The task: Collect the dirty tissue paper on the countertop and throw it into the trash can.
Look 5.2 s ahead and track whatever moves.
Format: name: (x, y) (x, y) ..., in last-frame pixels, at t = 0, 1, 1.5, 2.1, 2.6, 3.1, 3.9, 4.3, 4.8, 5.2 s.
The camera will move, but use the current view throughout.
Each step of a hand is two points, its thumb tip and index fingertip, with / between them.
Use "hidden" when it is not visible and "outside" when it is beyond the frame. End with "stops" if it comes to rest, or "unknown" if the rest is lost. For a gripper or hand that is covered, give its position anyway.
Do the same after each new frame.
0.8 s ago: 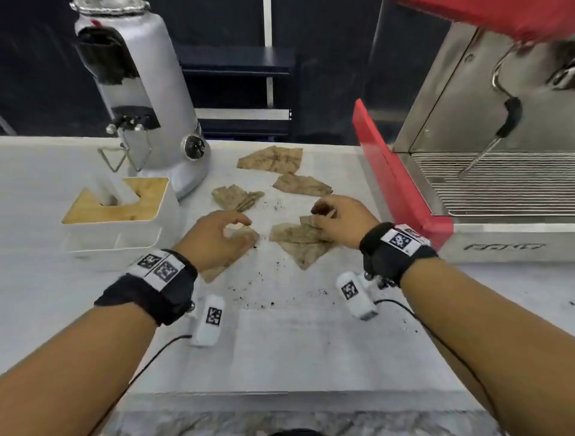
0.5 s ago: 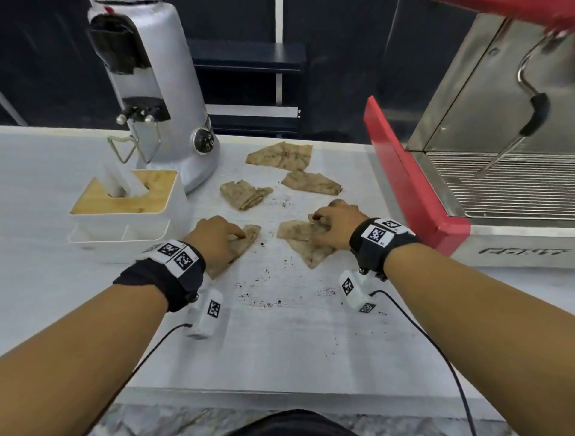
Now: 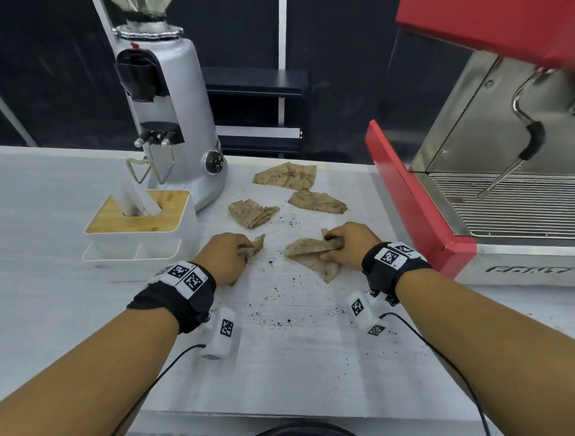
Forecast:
stained brown triangular tissue: (314, 254) (318, 268) (311, 271) (341, 221) hidden hidden hidden hidden hidden hidden
crumpled brown tissue: (252, 213) (263, 210) (265, 215) hidden hidden hidden hidden hidden hidden hidden
narrow folded brown tissue: (317, 201) (317, 201) (317, 201) (317, 201) (309, 199) (320, 201) (504, 334) outside outside outside
wide stained brown tissue: (287, 175) (287, 175) (287, 175) (293, 173) (301, 178) (288, 176) (407, 273) outside outside outside
left hand: (242, 252)/(254, 250) (258, 202)/(246, 216) (257, 217)/(252, 218) (269, 172)/(273, 169) (299, 181)/(298, 172) (288, 170)/(277, 169) (449, 263)/(431, 270) outside outside outside
right hand: (321, 255)/(326, 242) (334, 218)/(344, 239) (319, 286)/(322, 266) (341, 213)/(346, 205) (313, 200)/(319, 184) (321, 196)/(326, 207) (502, 309)/(505, 311) outside outside outside

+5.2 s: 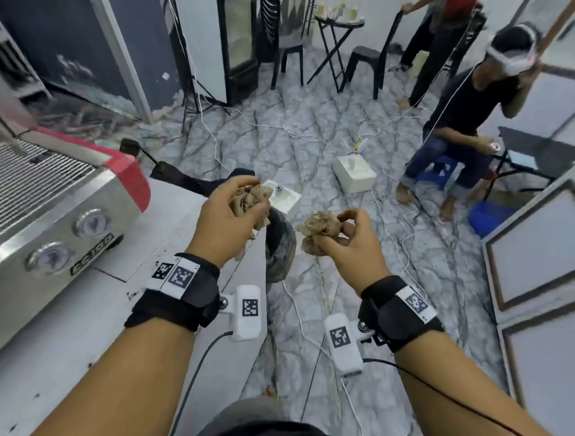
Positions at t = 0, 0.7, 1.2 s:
narrow folded brown tissue: (321, 231) (281, 151) (270, 192)
wide stained brown tissue: (251, 202) (252, 128) (252, 191)
left hand: (265, 202)/(262, 179) (262, 126)/(252, 120) (256, 186)/(245, 191)
right hand: (318, 235)/(336, 222) (287, 153)/(287, 144) (271, 186)/(271, 187)

